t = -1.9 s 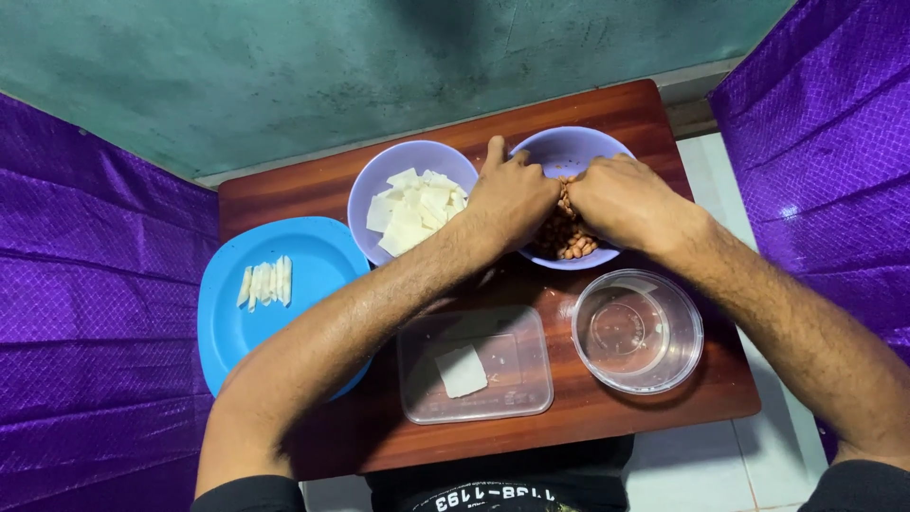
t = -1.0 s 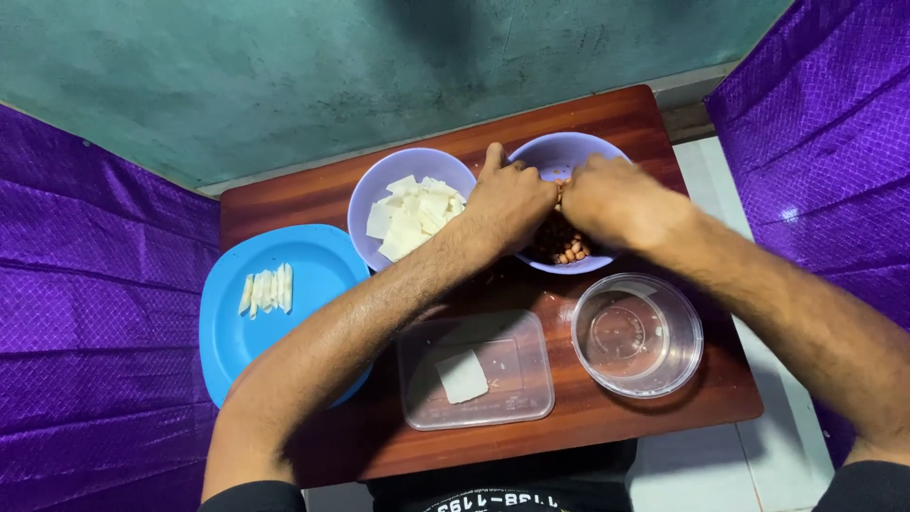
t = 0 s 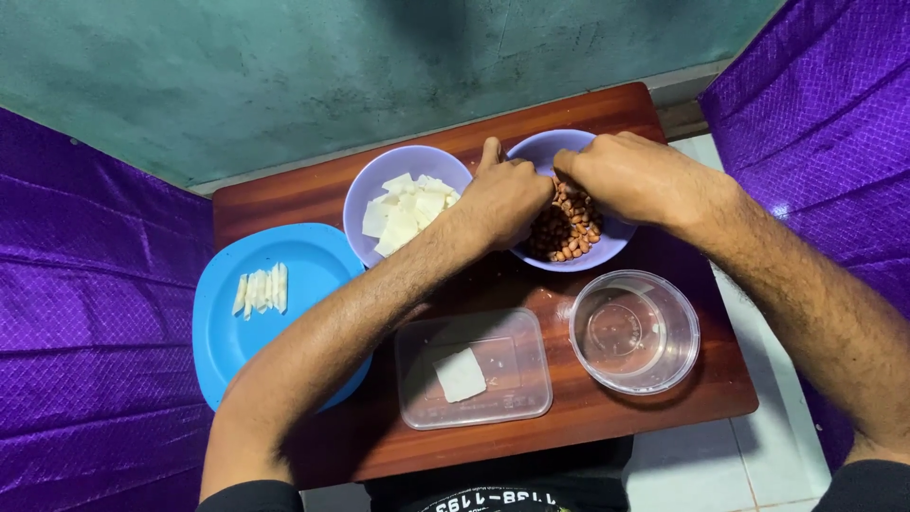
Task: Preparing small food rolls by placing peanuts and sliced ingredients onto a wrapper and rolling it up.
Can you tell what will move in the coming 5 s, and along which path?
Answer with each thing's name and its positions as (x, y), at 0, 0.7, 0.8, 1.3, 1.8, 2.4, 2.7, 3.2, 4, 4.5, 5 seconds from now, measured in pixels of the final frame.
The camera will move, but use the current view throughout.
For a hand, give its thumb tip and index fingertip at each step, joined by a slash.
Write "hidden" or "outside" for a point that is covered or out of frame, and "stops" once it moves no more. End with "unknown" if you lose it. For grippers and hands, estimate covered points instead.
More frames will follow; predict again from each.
left hand: (523, 208)/(532, 203) (559, 229)/(556, 180) (558, 211)/(565, 183) (543, 206)/(551, 198) (523, 208)/(542, 193) (510, 210)/(510, 187) (478, 264)/(471, 245) (448, 409)/(445, 391) (456, 392)/(453, 383) stops
right hand: (592, 187)/(578, 182) (600, 185)/(595, 183) (602, 182)/(596, 179) (616, 187)/(601, 190) (552, 260)/(557, 246) (565, 181)/(560, 180) (566, 199)/(556, 184) (506, 356)/(494, 338) (468, 384)/(463, 381) (468, 384)/(464, 379) (463, 393)/(463, 387)

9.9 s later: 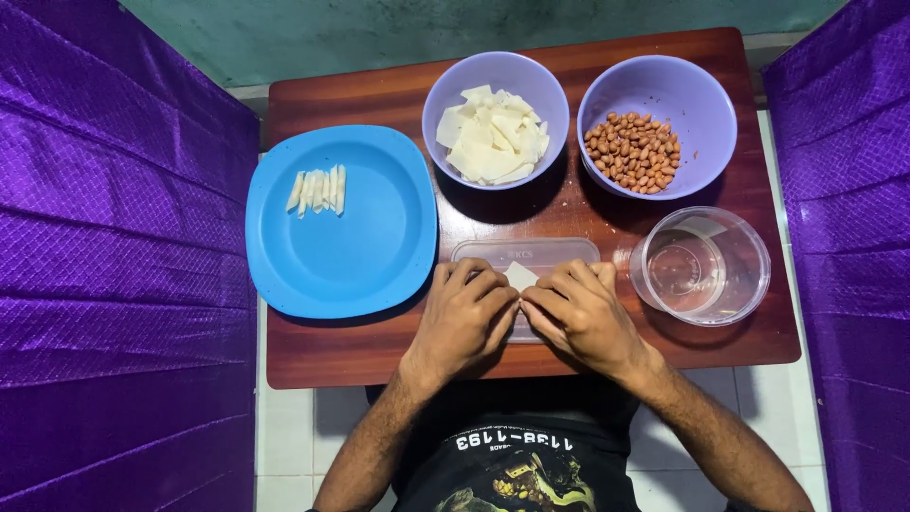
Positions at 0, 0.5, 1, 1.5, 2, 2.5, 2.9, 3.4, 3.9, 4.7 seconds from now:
right hand: (524, 299)/(528, 299) (520, 299)/(528, 299) (525, 298)/(525, 294) (524, 297)/(525, 294) (525, 296)/(526, 292) (526, 296)/(524, 292) (525, 295)/(520, 286) stops

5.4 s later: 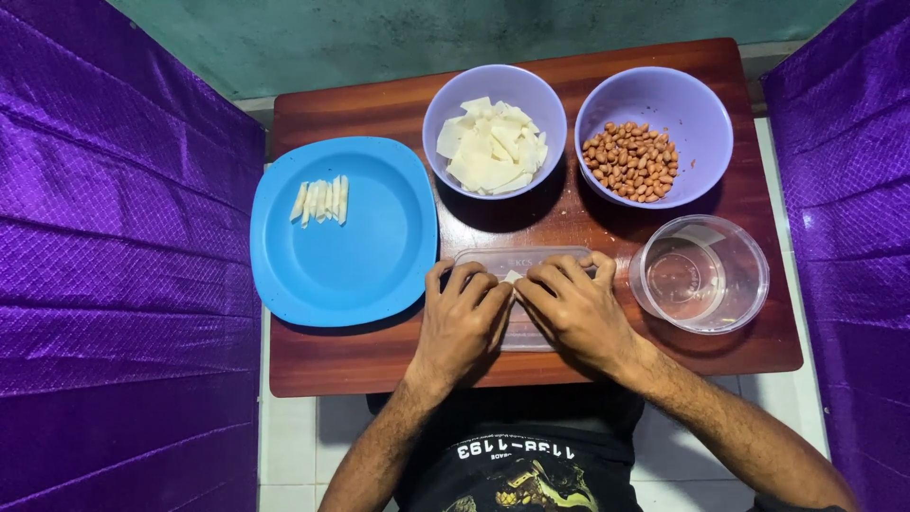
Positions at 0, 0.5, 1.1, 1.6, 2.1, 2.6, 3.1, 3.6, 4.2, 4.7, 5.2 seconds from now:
white square dough wrapper: (512, 279) (512, 277) (510, 277) (510, 281) (512, 287) (514, 290) (505, 300) (511, 304) (512, 307) (507, 298) (513, 297)
left hand: (507, 296)/(508, 288) (507, 295)/(510, 283) (505, 292)/(507, 284) (504, 291)/(505, 283) (506, 289)/(506, 281) (507, 308)/(502, 299) (516, 311)/(521, 300) (516, 316)/(536, 295) (526, 326)/(538, 281) (518, 305)/(519, 275) (515, 299)/(507, 268)
right hand: (525, 295)/(524, 291) (522, 292)/(522, 285) (517, 292)/(518, 285) (517, 288)/(517, 282) (515, 290)/(519, 283) (523, 303)/(531, 295) (520, 316)/(521, 307) (521, 317)/(526, 307) (523, 310)/(526, 305) stops

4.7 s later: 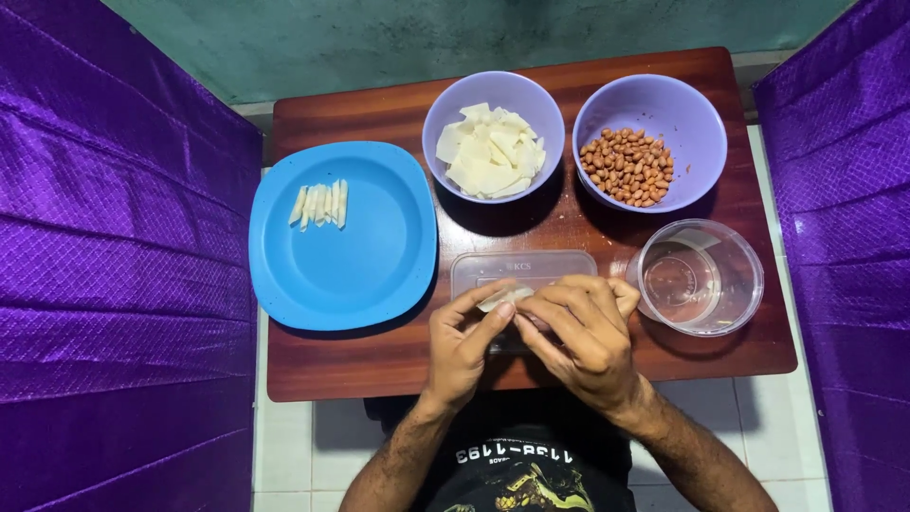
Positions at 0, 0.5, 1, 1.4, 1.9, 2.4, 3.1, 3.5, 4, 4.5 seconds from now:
left hand: (516, 306)/(517, 276) (513, 300)/(505, 270) (499, 300)/(505, 289) (506, 315)/(515, 305) (509, 322)/(511, 318) (514, 328)/(514, 322) (514, 324)/(513, 321) stops
right hand: (519, 309)/(519, 309) (526, 308)/(523, 309) (521, 313)/(518, 307) (519, 319)/(517, 314) (520, 327)/(521, 320) (525, 325)/(525, 321) (527, 321)/(524, 320) (528, 325)/(529, 325) (522, 317)/(525, 314) (526, 314)/(523, 311)

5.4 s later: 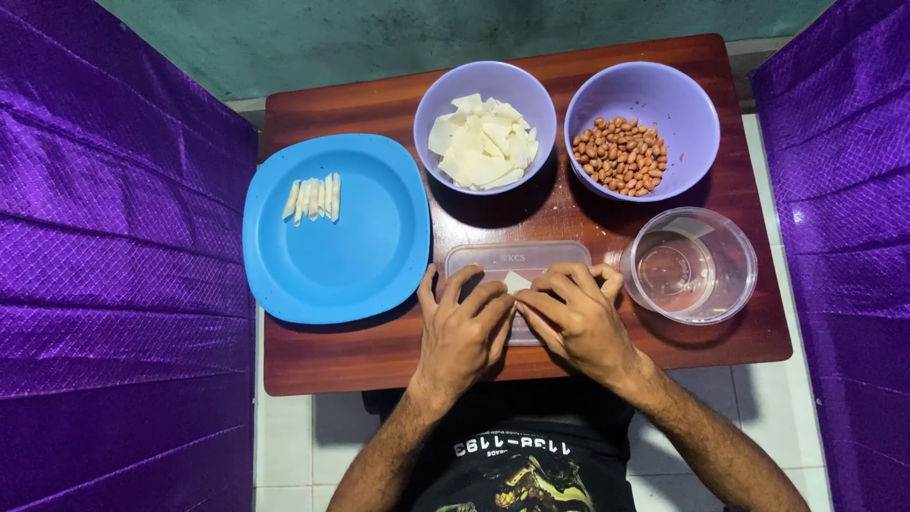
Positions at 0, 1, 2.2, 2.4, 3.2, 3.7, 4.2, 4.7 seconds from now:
white square dough wrapper: (516, 284) (512, 284) (512, 278) (512, 277) (513, 276) (514, 285) (519, 303) (531, 315)
left hand: (512, 306)/(511, 304) (509, 304)/(509, 298) (502, 294)/(508, 287) (499, 292)/(507, 286) (506, 289)/(508, 282) (515, 307)/(520, 295) (519, 310)/(528, 295) (531, 320)/(542, 309)
right hand: (524, 302)/(521, 299) (520, 300)/(522, 295) (518, 289)/(520, 284) (519, 288)/(522, 287) (520, 284)/(522, 283) (518, 292)/(523, 286) (533, 322)/(554, 299) (600, 315)/(672, 278)

